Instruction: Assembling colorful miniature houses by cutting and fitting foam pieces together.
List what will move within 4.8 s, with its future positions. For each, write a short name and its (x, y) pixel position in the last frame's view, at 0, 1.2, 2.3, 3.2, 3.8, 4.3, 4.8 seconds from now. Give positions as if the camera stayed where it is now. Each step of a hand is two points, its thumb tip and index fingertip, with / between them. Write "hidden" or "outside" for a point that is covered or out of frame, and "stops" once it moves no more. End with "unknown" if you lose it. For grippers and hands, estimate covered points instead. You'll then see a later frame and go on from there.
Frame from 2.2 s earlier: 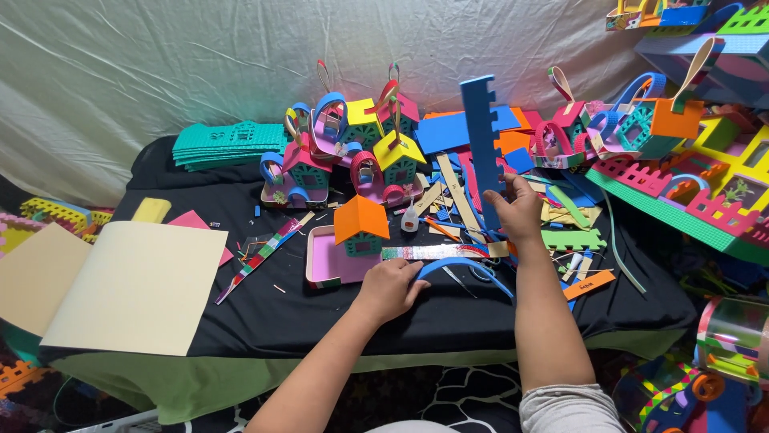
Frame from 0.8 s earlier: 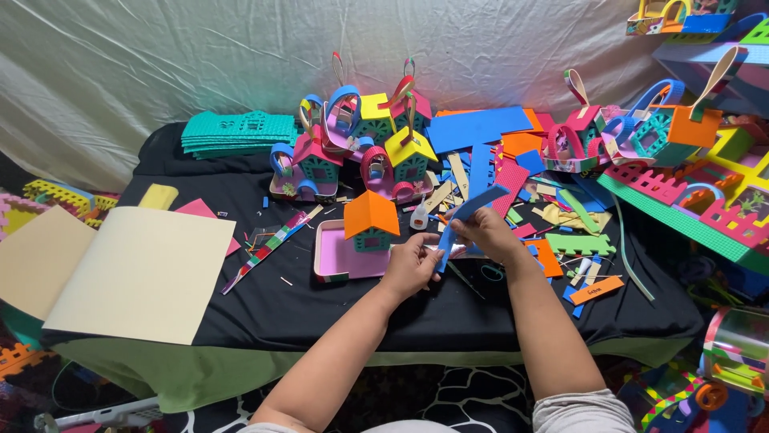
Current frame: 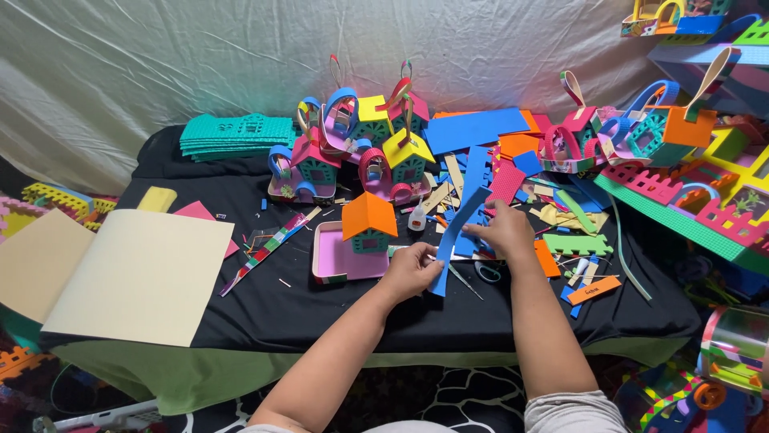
notched blue foam strip: (476, 180) (475, 196) (452, 171) (417, 165) (427, 171) (460, 166) (455, 169)
plain narrow blue foam strip: (454, 231) (459, 266) stops
labeled orange foam template strip: (594, 290) (594, 290) (594, 290) (594, 290) (594, 290) (585, 292) (578, 294)
left hand: (441, 266)/(440, 257) (447, 271)/(436, 277) (448, 249)/(448, 235) (408, 227)/(426, 237) (422, 233)/(428, 254) (433, 241)/(432, 233) (430, 239)/(431, 233)
right hand: (463, 229)/(489, 210) (454, 231)/(485, 208) (444, 216)/(455, 201) (499, 213)/(497, 200) (521, 249)/(531, 234) (598, 232)/(593, 235) (589, 272)/(609, 254)

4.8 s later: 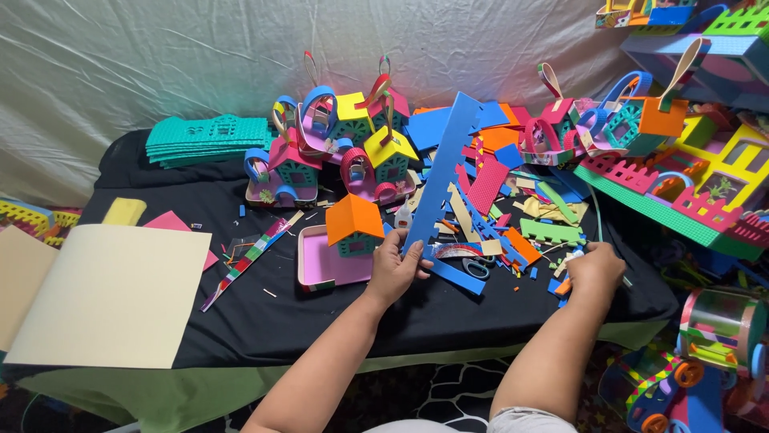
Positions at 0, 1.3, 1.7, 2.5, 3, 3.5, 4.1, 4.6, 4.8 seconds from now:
notched blue foam strip: (442, 171) (416, 173) (416, 171) (448, 162) (441, 174) (499, 179) (508, 195) (499, 191) (499, 190)
labeled orange foam template strip: (565, 286) (428, 215) (424, 214) (435, 227) (436, 242) (452, 208) (454, 200) (443, 197) (438, 196)
left hand: (419, 241)/(419, 235) (419, 228)/(430, 223) (423, 235)/(426, 220) (429, 243)/(432, 228) (430, 231)/(432, 219) (433, 213)/(435, 200) (447, 197)/(438, 192) (406, 208)/(394, 189) (404, 208)/(391, 192)
right hand: (574, 263)/(592, 244) (423, 208)/(422, 196) (421, 210)/(425, 189) (427, 199)/(446, 180) (424, 216)/(433, 195) (457, 189)/(467, 180) (465, 189)/(477, 185) stops

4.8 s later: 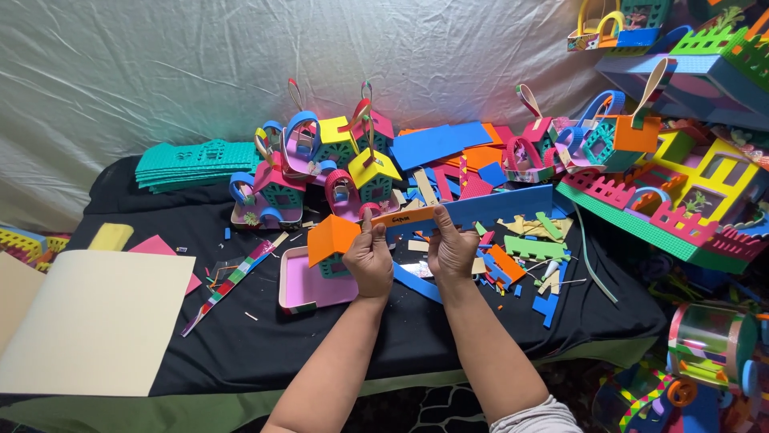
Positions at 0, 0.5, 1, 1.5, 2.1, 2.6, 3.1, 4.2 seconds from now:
notched blue foam strip: (473, 209) (488, 209) (459, 204) (454, 195) (466, 196) stops
labeled orange foam template strip: (402, 218) (414, 229) (404, 232) (404, 228) (410, 228) stops
left hand: (381, 228)/(368, 213) (410, 238)/(401, 215) (407, 239)/(402, 231) (405, 239)/(405, 233) (389, 244)/(383, 226) (387, 245)/(379, 226) (390, 244)/(385, 228) (395, 250)/(381, 226)
right hand: (437, 209)/(450, 204) (438, 216)/(457, 201) (414, 223)/(420, 212) (407, 223)/(413, 202) (430, 213)/(441, 192) (437, 209)/(447, 188) stops

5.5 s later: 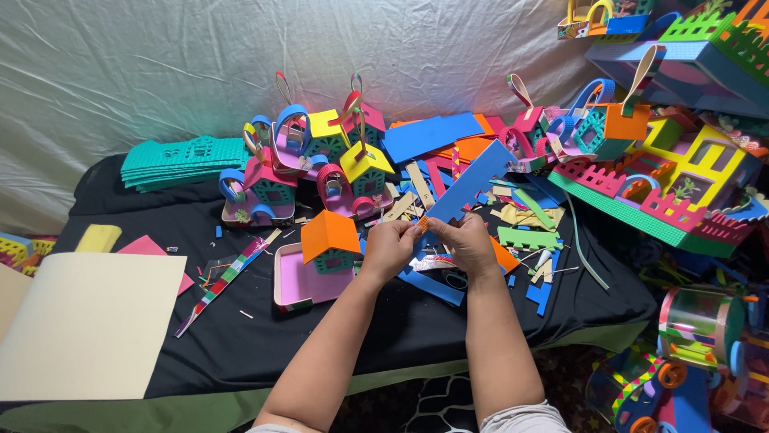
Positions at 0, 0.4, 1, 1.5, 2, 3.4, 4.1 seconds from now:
notched blue foam strip: (461, 192) (446, 196) (465, 206) (442, 190) (440, 192) (460, 209) (456, 208)
labeled orange foam template strip: (421, 225) (414, 229) (424, 231) (399, 205) (392, 210) (408, 224) (408, 226)
scissors: (453, 277) (453, 277) (465, 263) (453, 263) (427, 258) (436, 259) (441, 262)
shiny white patterned strip: (434, 261) (437, 258) (403, 233) (403, 233) (403, 233) hidden hidden
left hand: (420, 226)/(423, 227) (414, 228)/(417, 226) (423, 231)/(427, 228) (393, 205)/(399, 199) (388, 212)/(394, 202) (405, 224)/(413, 226) (407, 228)/(414, 229)
right hand: (426, 221)/(431, 212) (467, 273)/(467, 269) (480, 266)/(475, 251) (445, 274)/(448, 242) (422, 268)/(422, 246) (436, 268)/(431, 245) (436, 271)/(440, 248)

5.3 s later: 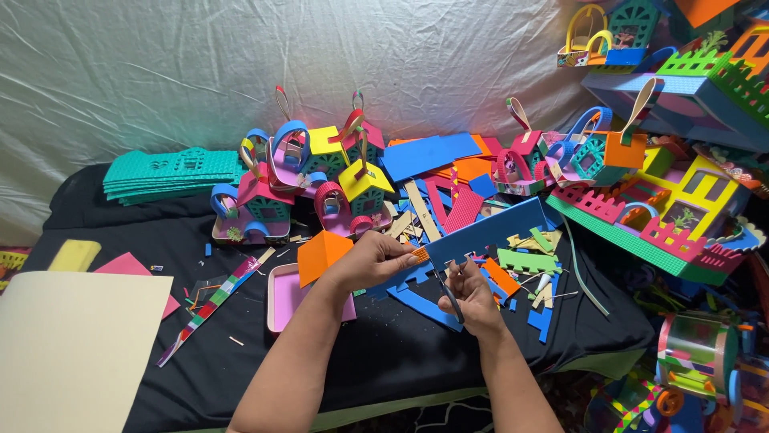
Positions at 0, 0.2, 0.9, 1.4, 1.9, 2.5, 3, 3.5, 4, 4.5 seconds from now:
notched blue foam strip: (466, 241) (470, 249) (470, 250) (467, 248) (466, 244) (406, 283) (426, 245) (431, 242) (438, 243) (444, 240)
scissors: (447, 292) (451, 293) (452, 294) (451, 294) (452, 292) (453, 289) (445, 255) (442, 257) (447, 258) (457, 249)
left hand: (418, 260)/(425, 258) (422, 264)/(429, 260) (424, 268)/(431, 262) (428, 268)/(434, 260) (427, 267)/(436, 261) (427, 262)/(436, 258) (416, 224)/(422, 223) (422, 232)/(418, 225) (424, 239)/(421, 219) (436, 261)/(433, 249)
right hand: (435, 299)/(448, 273) (438, 298)/(448, 274) (436, 296)/(453, 305) (433, 299)/(453, 257) (435, 301)/(449, 250) (438, 293)/(445, 261) (422, 249)/(440, 227) (414, 251)/(436, 226) (417, 256)/(444, 226) (430, 250)/(455, 224)

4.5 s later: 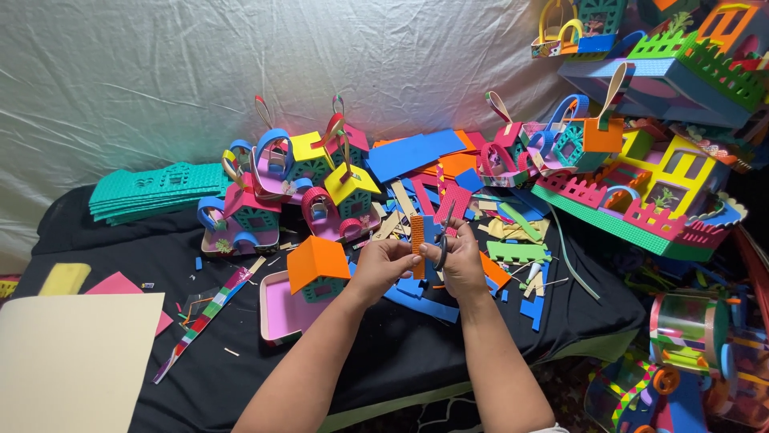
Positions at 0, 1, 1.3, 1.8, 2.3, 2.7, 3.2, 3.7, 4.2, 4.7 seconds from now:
notched blue foam strip: (429, 236) (395, 210) (415, 223) (420, 228) (421, 230) (417, 230) (392, 214) (395, 213) stops
labeled orange foam template strip: (417, 245) (381, 211) (402, 227) (408, 233) (410, 236) (406, 236) (380, 217) stops
scissors: (442, 244) (422, 272) (451, 247) (439, 250) (439, 249) (436, 250) (442, 255) (418, 273) stops
left hand: (423, 257)/(420, 246) (393, 221)/(391, 212) (411, 235)/(408, 228) (413, 242)/(411, 238) (412, 240)/(412, 239) (415, 242)/(411, 243) (392, 219)/(392, 228) (390, 221)/(392, 223) (394, 226)/(397, 223) (393, 226)/(395, 221)
right hand: (416, 247)/(439, 220) (401, 284)/(402, 268) (424, 245)/(430, 231) (408, 253)/(426, 227) (411, 255)/(428, 227) (405, 258)/(423, 229) (418, 251)/(420, 242) (396, 282)/(402, 273) stops

